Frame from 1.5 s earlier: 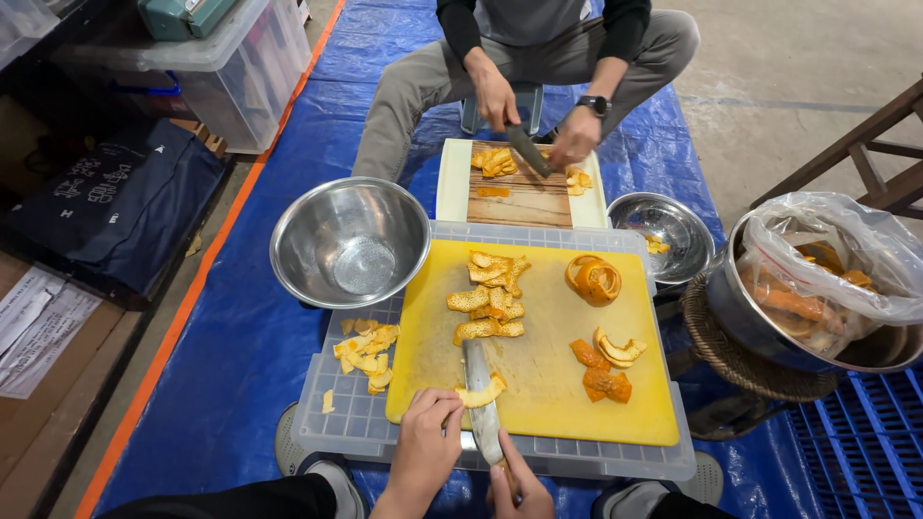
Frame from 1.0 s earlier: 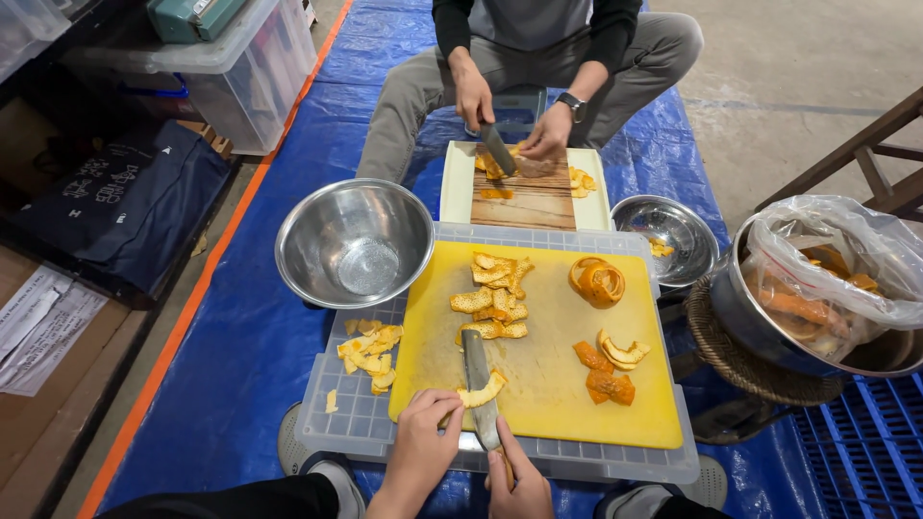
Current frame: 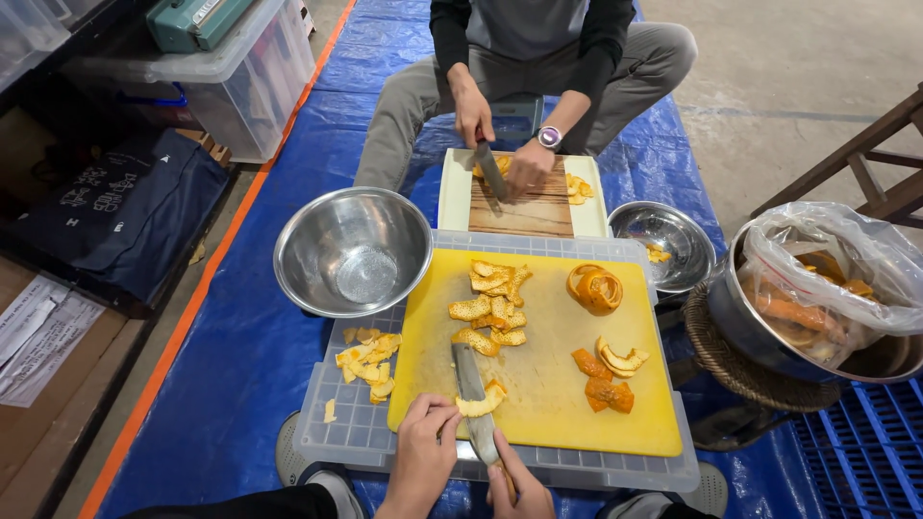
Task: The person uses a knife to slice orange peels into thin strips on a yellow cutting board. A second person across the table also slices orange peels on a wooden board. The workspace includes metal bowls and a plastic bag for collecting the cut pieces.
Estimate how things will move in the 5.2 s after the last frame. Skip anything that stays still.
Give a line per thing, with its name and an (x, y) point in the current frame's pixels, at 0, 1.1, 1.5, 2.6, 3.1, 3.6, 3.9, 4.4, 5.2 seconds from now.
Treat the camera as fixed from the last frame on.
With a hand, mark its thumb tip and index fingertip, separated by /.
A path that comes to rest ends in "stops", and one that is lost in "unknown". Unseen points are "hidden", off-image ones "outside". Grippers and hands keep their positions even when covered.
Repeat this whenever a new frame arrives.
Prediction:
wooden-handled kitchen knife: (477, 418) (473, 416) (472, 420) (494, 443) (494, 441) (466, 418) (464, 415) (535, 397) (512, 420)
left hand: (458, 415)/(462, 413) (454, 416)/(458, 417) (452, 417)/(456, 418) (455, 420)/(447, 428) (456, 422)/(444, 432) (465, 431)/(471, 410) (466, 427)/(462, 402) (372, 382)/(367, 370) (481, 417)/(475, 399)
right hand: (496, 471)/(498, 429) (496, 466)/(493, 424) (499, 471)/(495, 426) (534, 483)/(522, 445) (532, 487)/(519, 442) (492, 470)/(487, 427) (492, 472)/(487, 427) (551, 454)/(555, 409) (531, 472)/(532, 428)

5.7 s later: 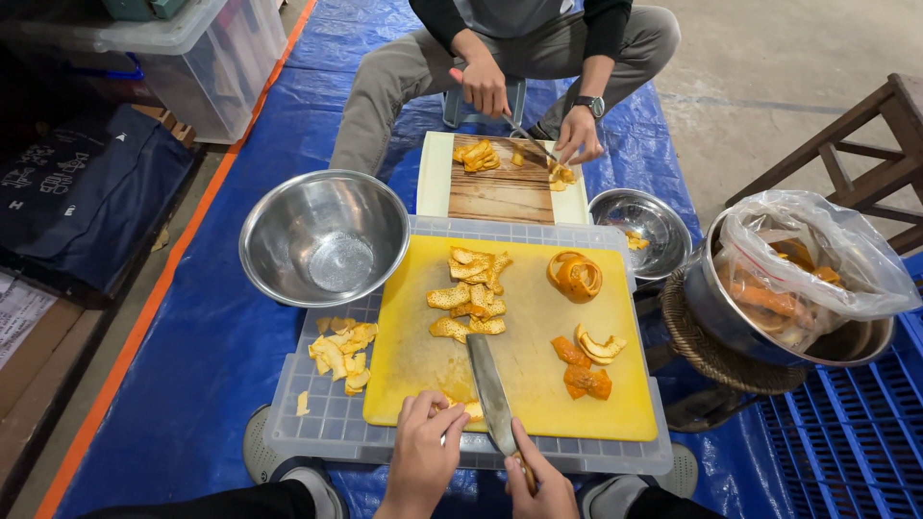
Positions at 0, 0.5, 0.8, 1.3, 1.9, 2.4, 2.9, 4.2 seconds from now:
right hand: (510, 460)/(515, 418) (505, 463)/(510, 420) (500, 461)/(506, 418) (496, 457)/(500, 414) (496, 458)/(501, 415) (495, 454)/(500, 412) (489, 456)/(498, 413) (482, 460)/(497, 419)

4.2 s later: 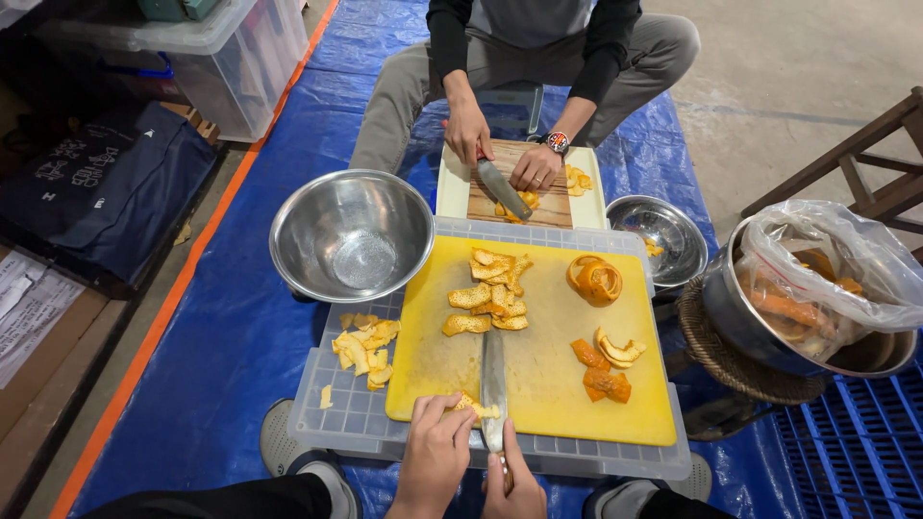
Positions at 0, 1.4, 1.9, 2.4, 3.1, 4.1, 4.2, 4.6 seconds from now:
wooden-handled kitchen knife: (493, 404) (491, 411) (490, 410) (487, 413) (531, 396) (653, 395) (668, 396) (706, 403)
curved orange peel strip: (470, 408) (471, 410) (471, 410) (481, 408) (480, 411) (464, 363) (460, 369) (464, 320)
trimmed orange peel strip: (464, 323) (464, 323) (464, 323) (464, 323) (464, 323) (446, 329) (445, 329) (465, 303)
left hand: (471, 416)/(474, 408) (469, 418)/(471, 408) (467, 418)/(471, 412) (450, 421)/(453, 411) (396, 382)/(404, 383) (464, 363)/(435, 339) (483, 375)/(440, 341) (475, 336)/(467, 318)
right hand: (496, 460)/(511, 420) (501, 462)/(509, 422) (501, 463)/(508, 421) (497, 464)/(506, 423) (533, 457)/(555, 410) (646, 463)/(676, 420) (659, 464)/(690, 425) (696, 467)/(727, 432)

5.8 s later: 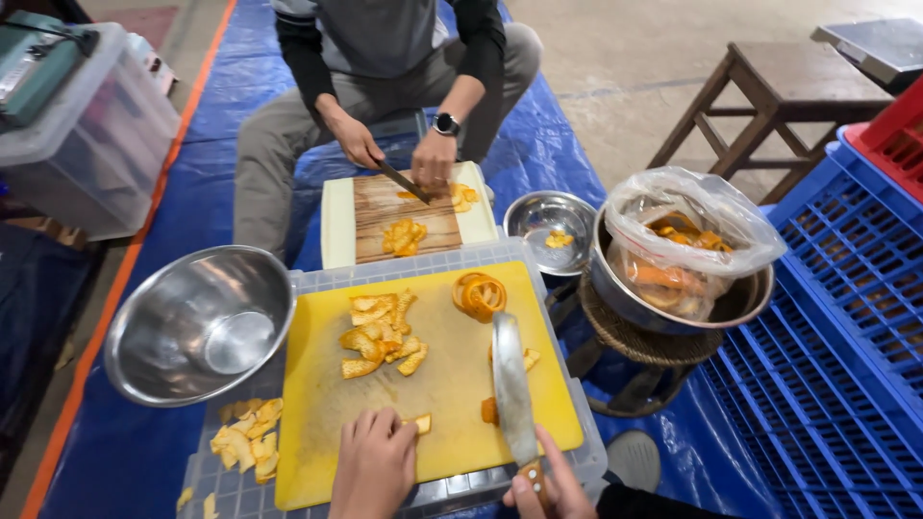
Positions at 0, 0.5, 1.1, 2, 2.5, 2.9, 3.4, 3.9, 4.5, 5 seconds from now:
wooden-handled kitchen knife: (515, 407) (434, 433) (433, 442) (433, 446) (431, 448) stops
short orange peel piece: (415, 425) (396, 432) stops
left hand: (414, 436)/(410, 437) (406, 474)/(398, 437) (403, 480)/(405, 438) (392, 479)/(403, 443) (394, 482)/(402, 440) (391, 489)/(402, 439) stops
right hand: (518, 479)/(543, 425) (445, 493)/(460, 450) (454, 497)/(460, 454) (449, 496)/(459, 451) (443, 503)/(454, 457) (440, 504)/(451, 458) (439, 504)/(449, 459) (439, 504)/(448, 459) (436, 509)/(443, 461) (436, 504)/(443, 453)

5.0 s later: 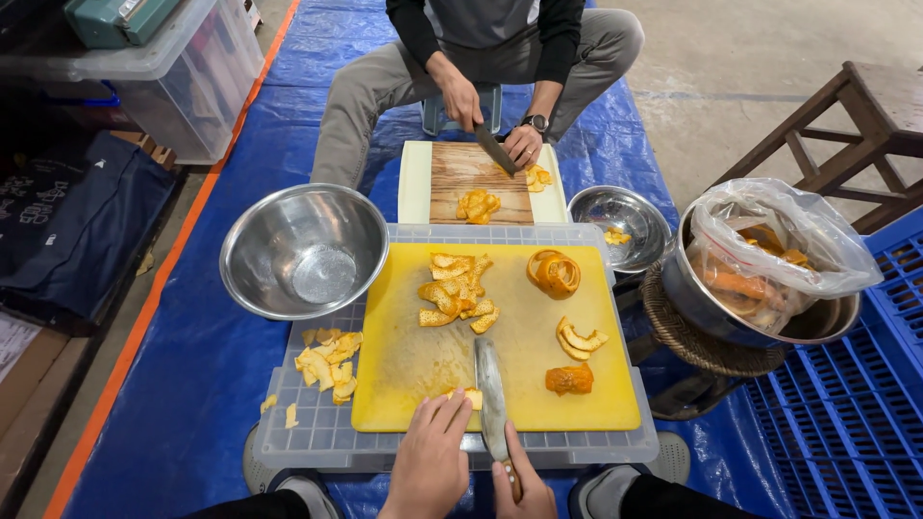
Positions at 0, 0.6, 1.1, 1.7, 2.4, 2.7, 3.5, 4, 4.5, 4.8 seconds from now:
wooden-handled kitchen knife: (493, 414) (492, 413) (489, 415) (488, 417) (482, 406) (481, 404) (479, 401) (475, 405) (471, 403) (474, 411)
left hand: (453, 447)/(471, 401) (452, 446)/(471, 401) (456, 433)/(466, 397) (457, 409)/(456, 398) (458, 407)/(459, 401) (456, 408)/(460, 401) (449, 410)/(451, 406) stops
right hand: (500, 468)/(509, 423) (498, 467)/(508, 422) (496, 469)/(505, 422) (491, 471)/(506, 425) (488, 460)/(499, 415) (486, 457)/(498, 412) (484, 452)/(494, 407) (486, 455)/(492, 408) (484, 452)/(488, 404) (487, 461)/(492, 413)

